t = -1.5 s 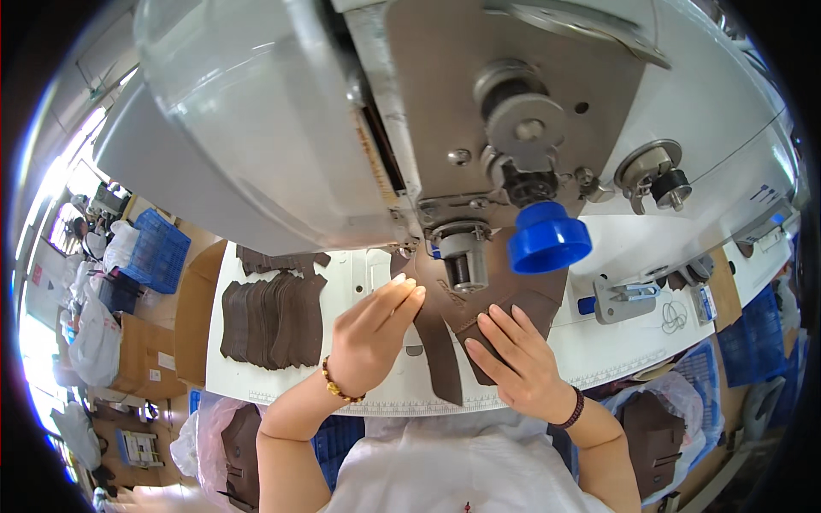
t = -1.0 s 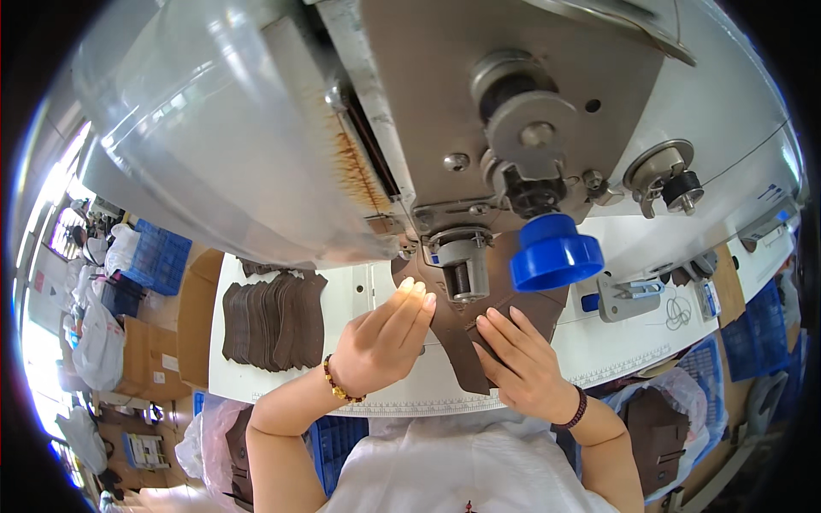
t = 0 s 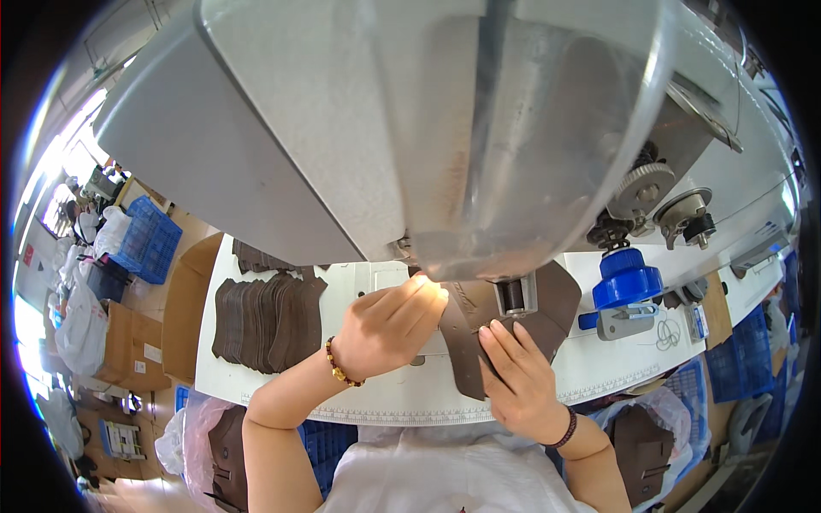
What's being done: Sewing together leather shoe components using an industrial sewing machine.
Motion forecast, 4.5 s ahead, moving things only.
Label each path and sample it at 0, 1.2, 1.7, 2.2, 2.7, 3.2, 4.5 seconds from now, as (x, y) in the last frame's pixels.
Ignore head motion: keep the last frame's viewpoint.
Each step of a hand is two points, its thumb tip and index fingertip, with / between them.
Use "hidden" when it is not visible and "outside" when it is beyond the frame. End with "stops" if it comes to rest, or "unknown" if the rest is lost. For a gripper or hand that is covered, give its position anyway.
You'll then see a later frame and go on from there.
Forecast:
brown leather boot upper with round badge: (511, 321) (482, 345) (483, 339) (487, 328) (485, 309) (490, 314) (487, 296)
left hand: (421, 309)/(436, 295) (416, 324)/(429, 313) (413, 312)/(428, 301) (409, 311)/(430, 285) (412, 326)/(425, 311) (414, 320)/(426, 309) (412, 318)/(427, 308)
right hand: (483, 380)/(478, 357) (514, 313)/(514, 289) (517, 300)/(515, 277) (516, 274)/(519, 248) (457, 373)/(452, 350) (458, 380)/(449, 358) (472, 332)/(458, 314)

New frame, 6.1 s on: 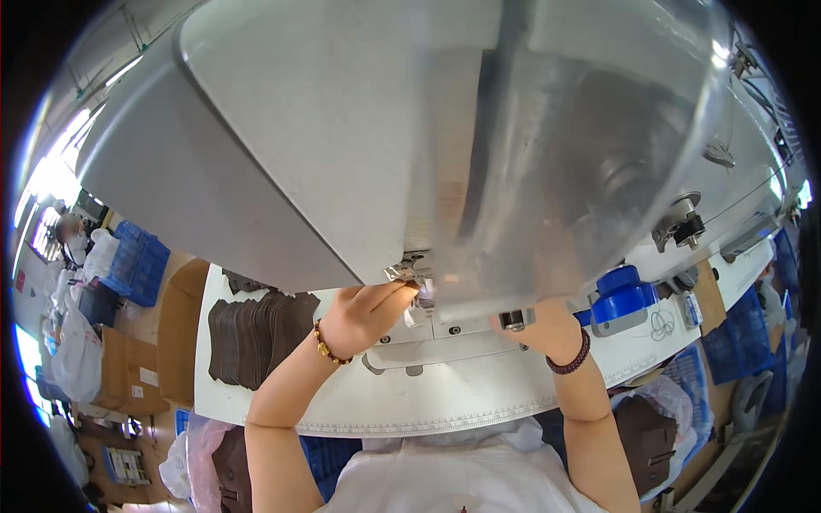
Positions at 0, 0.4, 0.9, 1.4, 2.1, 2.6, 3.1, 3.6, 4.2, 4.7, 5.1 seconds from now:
brown leather boot upper with round badge: hidden hidden (540, 349) (539, 359) (412, 459) (169, 404) (252, 478) (248, 480) (238, 483) stops
brown leather boot upper with zipper: (645, 441) (645, 441) (645, 441) (645, 441) (645, 441) (645, 441) (645, 441) (627, 442) (638, 445) (536, 443) (487, 460)
left hand: (399, 298)/(413, 283) (397, 300)/(403, 296) (446, 360)/(460, 355) (430, 390)/(438, 379) (399, 409)/(423, 389) (132, 463)/(138, 457) (222, 465)/(207, 464) (293, 339)/(292, 326) (307, 326)/(307, 321) (500, 496)/(490, 466) (460, 436)/(435, 439)
right hand: (471, 316)/(471, 294) (476, 312)/(469, 291) (496, 417)/(509, 388) (543, 424)/(543, 403) (454, 490)/(427, 503) (405, 471)/(382, 390) (495, 388)/(502, 327) (647, 420)/(652, 426) (669, 433)/(680, 443) (542, 445)/(576, 436) (452, 466)/(477, 436)

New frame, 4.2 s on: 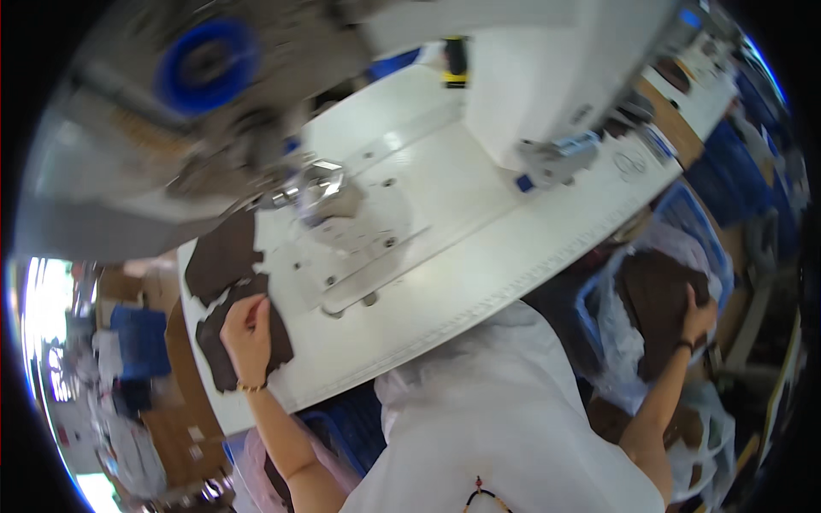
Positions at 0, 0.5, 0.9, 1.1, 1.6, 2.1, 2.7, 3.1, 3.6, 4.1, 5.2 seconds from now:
brown leather boot upper with zipper: (661, 305) (508, 340) (449, 376) (432, 370) (368, 351) (366, 319) (399, 317) (412, 308) (382, 270) (394, 249) (394, 258)
left hand: (261, 304)/(259, 299) (484, 411)/(460, 377) (412, 353)/(397, 365) (367, 371)/(366, 371) (352, 323)/(355, 317) (322, 295)/(331, 303) (352, 320)/(331, 305) (367, 304)/(355, 281) (259, 232)/(253, 239) (243, 236)/(245, 240) (326, 255)/(327, 238)
right hand: (689, 285)/(705, 294) (519, 336)/(552, 315) (413, 390)/(426, 347) (418, 374)/(425, 333) (388, 310)/(344, 297) (376, 342)/(380, 342) (377, 322)/(364, 265) (381, 322)/(374, 274) (390, 199)/(400, 189) (399, 195)/(385, 170) (387, 213)/(369, 182)

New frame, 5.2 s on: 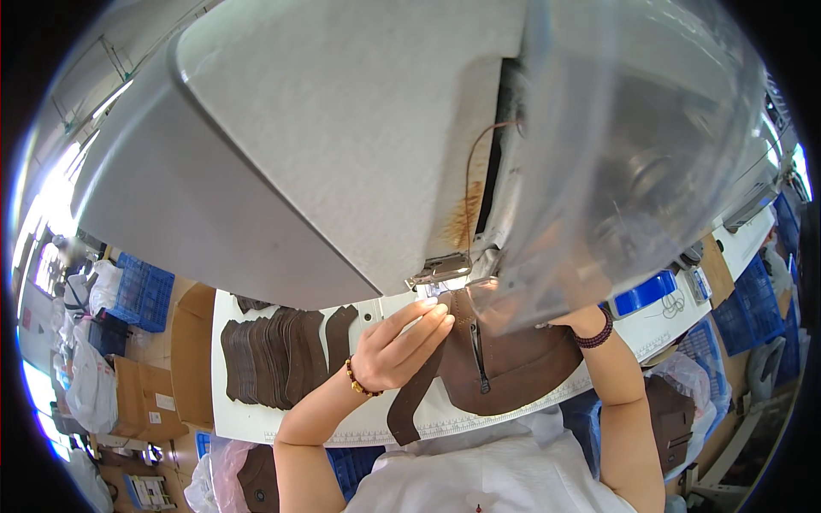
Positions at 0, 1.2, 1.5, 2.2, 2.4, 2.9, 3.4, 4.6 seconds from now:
brown leather boot upper with zipper: (507, 357) (503, 347) (506, 343) (510, 341) (509, 336) (486, 341) (483, 346) (486, 336)
curved brown leather strip: (413, 385) (414, 378) (416, 376) (423, 376) (425, 373) (375, 335) (422, 373) (427, 367)
left hand: (430, 328)/(444, 317) (421, 318)/(439, 303) (420, 320)/(439, 304) (432, 323)/(446, 302) (426, 316)/(442, 292) (419, 317)/(418, 297) (417, 351)/(434, 333) (424, 327)/(436, 320)
right hand: (505, 314)/(497, 281) (524, 299)/(499, 267) (516, 278)/(497, 248) (512, 254)/(499, 227) (507, 245)/(495, 219) (497, 396)/(475, 373) (502, 397)/(483, 378) (513, 373)/(482, 355)

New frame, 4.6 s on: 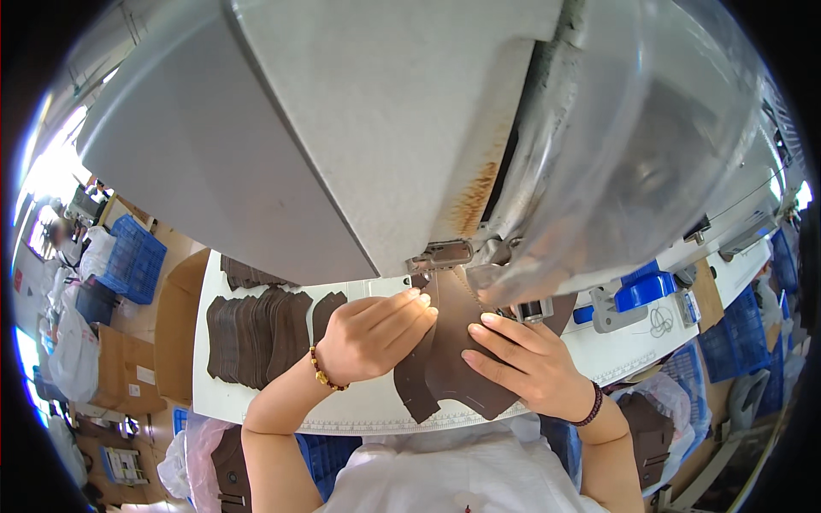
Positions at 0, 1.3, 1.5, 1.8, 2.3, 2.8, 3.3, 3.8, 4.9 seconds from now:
brown leather boot upper with zipper: (475, 333) (476, 309) (476, 309) (475, 308) (465, 300) (458, 290) (453, 297) (449, 299) (445, 279)
curved brown leather strip: (413, 359) (429, 345) (428, 346) (427, 346) (433, 330) (429, 295) (427, 303) (425, 302) hidden
left hand: (413, 319)/(426, 313) (411, 345)/(426, 328) (409, 341)/(424, 327) (410, 337)/(423, 329) (413, 316)/(428, 308) (432, 329)/(447, 313) (437, 331)/(453, 326) (441, 335)/(451, 328) (409, 311)/(427, 295)
right hand: (498, 373)/(469, 353) (475, 356)/(469, 344) (477, 355)/(471, 343) (481, 360)/(465, 337) (505, 334)/(464, 316) (512, 313)/(467, 300) (482, 313)/(471, 303) (500, 305)/(465, 302) (484, 308)/(458, 286)

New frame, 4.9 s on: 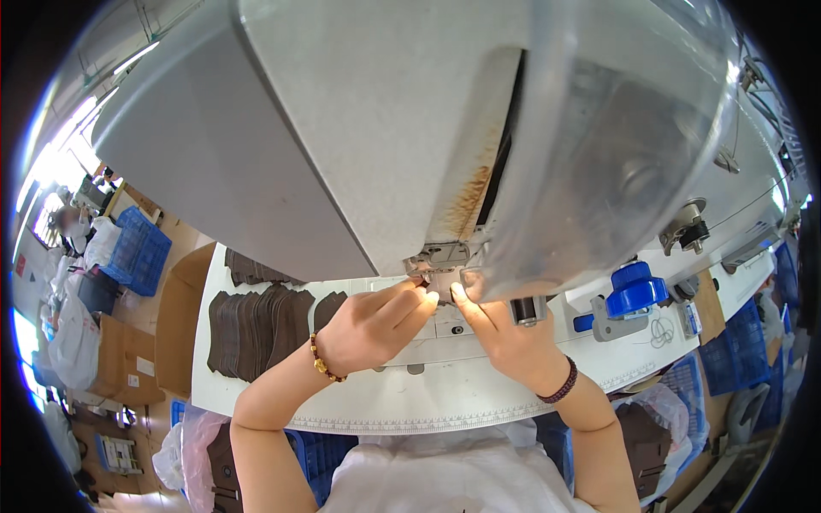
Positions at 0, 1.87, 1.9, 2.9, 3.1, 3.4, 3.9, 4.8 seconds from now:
brown leather boot upper with zipper: (446, 282) (515, 319) (522, 320) (500, 342) (486, 364) (499, 353) (498, 342) (492, 350)
curved brown leather strip with holes: (326, 315) (326, 315) (326, 315) (326, 315) (323, 333) (322, 334) (376, 362) (448, 352)
left hand: (410, 312)/(427, 297) (442, 361)/(441, 364) (445, 368)/(442, 372) (430, 355)/(430, 345) (339, 312)/(331, 306) (322, 299)/(321, 297) (373, 326)/(390, 284) (416, 324)/(434, 311)
right hand: (484, 312)/(459, 289) (535, 332)/(520, 314) (540, 340)/(527, 323) (512, 350)/(526, 322) (518, 344)/(524, 341) (511, 298)/(517, 299) (500, 283)/(512, 270) (503, 291)/(507, 266)

